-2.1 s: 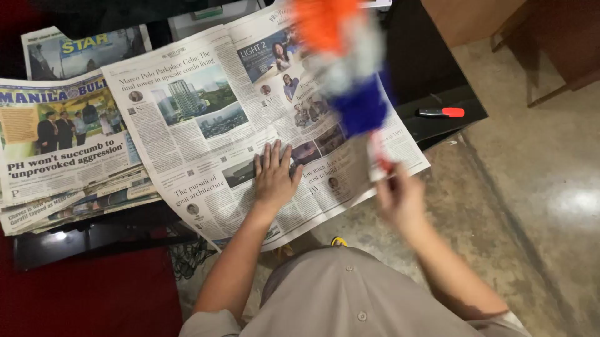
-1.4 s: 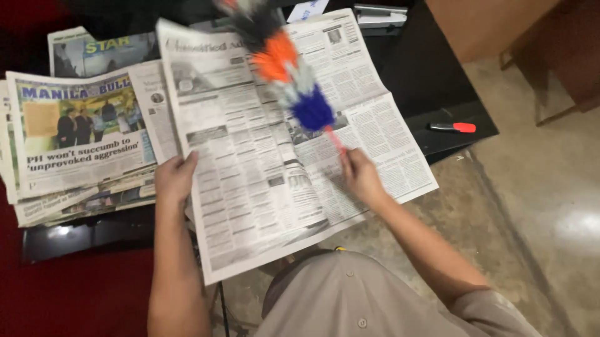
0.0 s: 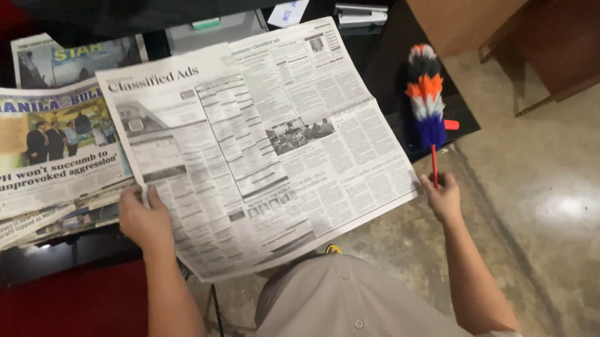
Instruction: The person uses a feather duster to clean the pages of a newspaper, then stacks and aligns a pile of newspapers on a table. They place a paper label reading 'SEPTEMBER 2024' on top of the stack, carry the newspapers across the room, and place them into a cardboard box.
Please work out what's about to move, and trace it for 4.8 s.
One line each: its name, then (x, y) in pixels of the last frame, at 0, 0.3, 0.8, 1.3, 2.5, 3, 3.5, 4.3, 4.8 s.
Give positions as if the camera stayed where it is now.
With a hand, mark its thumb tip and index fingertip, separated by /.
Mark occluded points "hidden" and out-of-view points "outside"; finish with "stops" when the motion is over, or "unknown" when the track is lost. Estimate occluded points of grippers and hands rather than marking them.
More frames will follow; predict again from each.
multicolored feather duster: (427, 108) (410, 108) (396, 94) (149, 186) (258, 112) (325, 137) (392, 105) (437, 85) (436, 75)
Sunday Bulletin newspaper: (262, 150) (262, 145) (266, 140) (272, 139) (275, 157) (275, 155) (272, 150) (272, 138) (281, 133)
left hand: (155, 189)/(139, 189) (214, 170)/(197, 162) (303, 173)/(288, 151) (286, 116)/(277, 111) (164, 185)/(154, 191) (162, 185)/(151, 191) (162, 178)/(141, 179) (156, 163)/(140, 152) (227, 152)/(218, 147)
right hand: (420, 179)/(431, 178) (413, 185)/(424, 177) (422, 179)/(425, 173) (282, 228)/(282, 220) (312, 187)/(303, 168) (371, 219)/(366, 199) (403, 167)/(412, 170) (401, 165)/(416, 165) (409, 156)/(419, 156)

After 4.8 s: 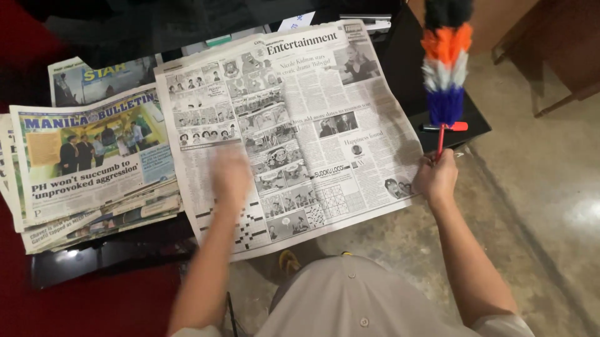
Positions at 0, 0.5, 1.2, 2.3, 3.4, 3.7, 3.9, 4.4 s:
multicolored feather duster: (446, 75) (403, 38) (349, 110) (410, 128) (320, 112) (364, 156) (502, 84) (479, 102)
Sunday Bulletin newspaper: (292, 139) (299, 141) (294, 150) (300, 141) (308, 149) (313, 142) (311, 143) (261, 163)
left hand: (241, 158)/(232, 153) (329, 160)/(326, 145) (200, 163)/(192, 165) (191, 172)/(184, 172) (307, 209)/(300, 209) (379, 227)/(380, 212) (385, 209)/(385, 205) (261, 260)/(264, 260)
right hand: (421, 157)/(432, 157) (354, 159)/(369, 155) (381, 154)/(385, 153) (417, 214)/(416, 202) (353, 160)/(340, 143) (407, 198)/(402, 188) (482, 168)/(482, 159) (478, 180)/(476, 169)

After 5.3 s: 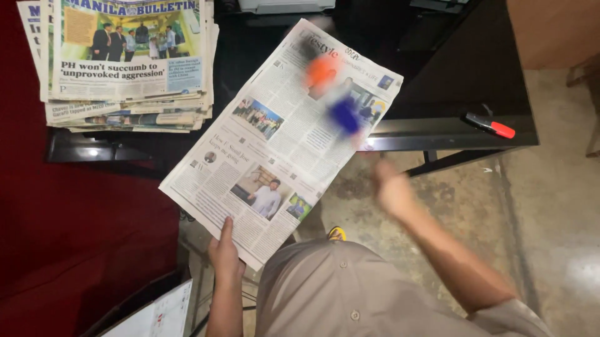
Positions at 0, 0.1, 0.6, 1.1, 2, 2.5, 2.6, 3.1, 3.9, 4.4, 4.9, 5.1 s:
multicolored feather duster: (334, 94) (267, 190) (262, 210) (435, 49) (412, 89) stops
Sunday Bulletin newspaper: (286, 140) (285, 142) (286, 140) (279, 150) (308, 104) (257, 62) (233, 47) (196, 68) (198, 73) (177, 73) (159, 59) (162, 81)
left hand: (227, 223)/(234, 223) (226, 222)/(233, 222) (224, 226)/(229, 224) (217, 213)/(217, 211) (307, 167)/(324, 145) (148, 84)/(146, 68) (97, 83)/(91, 66) (112, 116)/(103, 108) (127, 102)/(112, 91) (104, 112)/(80, 96) (95, 124)/(93, 120) (96, 129)/(91, 127)
right hand: (380, 174)/(375, 178) (365, 197)/(359, 195) (352, 210)/(341, 203) (446, 119)/(448, 97) (362, 187)/(361, 189) (315, 151)/(327, 127) (300, 124)/(313, 95) (259, 84)/(272, 62) (254, 98)/(268, 80) (246, 102)/(252, 77) (238, 108)/(237, 104) (236, 108)/(240, 114)

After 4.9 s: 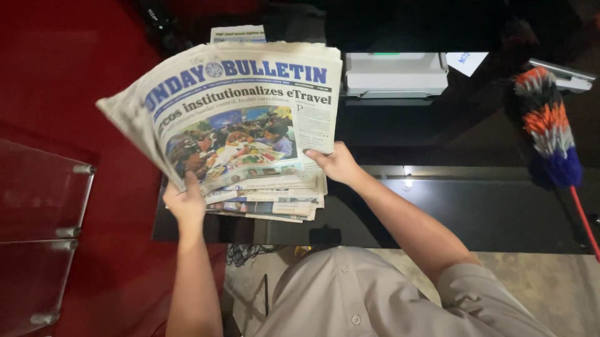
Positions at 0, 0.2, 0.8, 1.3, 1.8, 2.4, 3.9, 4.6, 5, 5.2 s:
Sunday Bulletin newspaper: (244, 117) (245, 133) (233, 137) (220, 158) (232, 159) (215, 139) (243, 135) (248, 138) (261, 137) (261, 137)
stack of Manila Bulletin newspapers: (262, 192) (262, 192) (262, 192) (262, 192) (262, 192) (262, 192) (245, 136) (253, 133) (257, 133) (258, 138)
left hand: (193, 170)/(190, 167) (193, 174)/(189, 172) (140, 116)/(156, 126) (99, 164)/(124, 154) (111, 141)/(110, 131) (140, 138)/(144, 137) (190, 148)/(172, 153) (200, 157)/(183, 157) (208, 148)/(182, 143) (204, 146)/(176, 134)
right hand: (307, 155)/(306, 152) (306, 156)/(309, 160) (303, 161)/(313, 169) (305, 166)/(298, 148) (311, 149)/(306, 143) (300, 159)/(297, 143) (300, 153)/(312, 134) (304, 159)/(316, 141) (313, 156)/(322, 141) (314, 158)/(325, 145)

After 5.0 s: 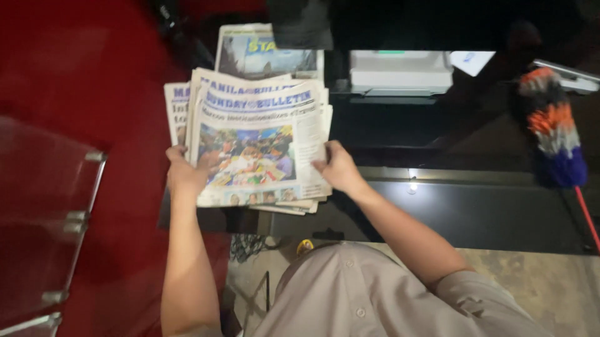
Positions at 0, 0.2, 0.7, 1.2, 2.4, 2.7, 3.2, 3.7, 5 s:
Sunday Bulletin newspaper: (261, 145) (261, 145) (279, 152) (340, 200) (361, 255) (392, 288) (399, 174) (407, 169) (417, 147)
stack of Manila Bulletin newspapers: (253, 145) (255, 147) (274, 160) (330, 198) (381, 217) (397, 239) (395, 182) (399, 180) (409, 165)
left hand: (209, 156)/(183, 151) (205, 154)/(178, 142) (230, 160)/(205, 164) (283, 234)/(274, 207) (274, 176)/(280, 154) (299, 186)/(275, 156) (333, 128)/(324, 140) (324, 146)/(322, 138) (337, 158)/(340, 151)
right hand: (312, 164)/(322, 149) (314, 166)/(325, 153) (326, 165)/(334, 158) (389, 227)/(400, 201) (471, 235)/(473, 209) (473, 222)/(475, 202) (458, 162)/(461, 171) (384, 242)/(393, 196) (380, 204)/(378, 178)

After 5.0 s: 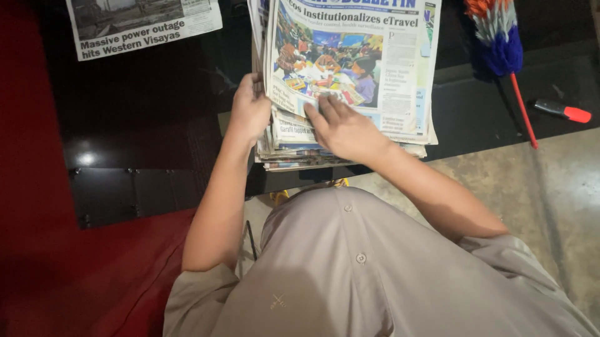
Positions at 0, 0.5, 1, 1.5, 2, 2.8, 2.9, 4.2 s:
Sunday Bulletin newspaper: (347, 56) (338, 64) (338, 59) (333, 75) (326, 75) (345, 91) (347, 92) (336, 94)
stack of Manila Bulletin newspapers: (342, 80) (338, 81) (338, 78) (337, 84) (331, 85) (334, 96) (336, 101) (332, 104)
left hand: (266, 86)/(268, 78) (265, 86)/(271, 85) (284, 118)/(265, 99) (282, 137)/(270, 118) (242, 87)/(267, 92) (289, 109)/(277, 98) (292, 124)/(279, 105) (282, 93)/(269, 96)
right hand: (316, 128)/(309, 99) (314, 142)/(316, 121) (329, 126)/(323, 108) (330, 149)/(317, 129) (324, 151)/(314, 131) (401, 97)/(423, 87) (407, 96)/(429, 78) (391, 89)/(406, 77)

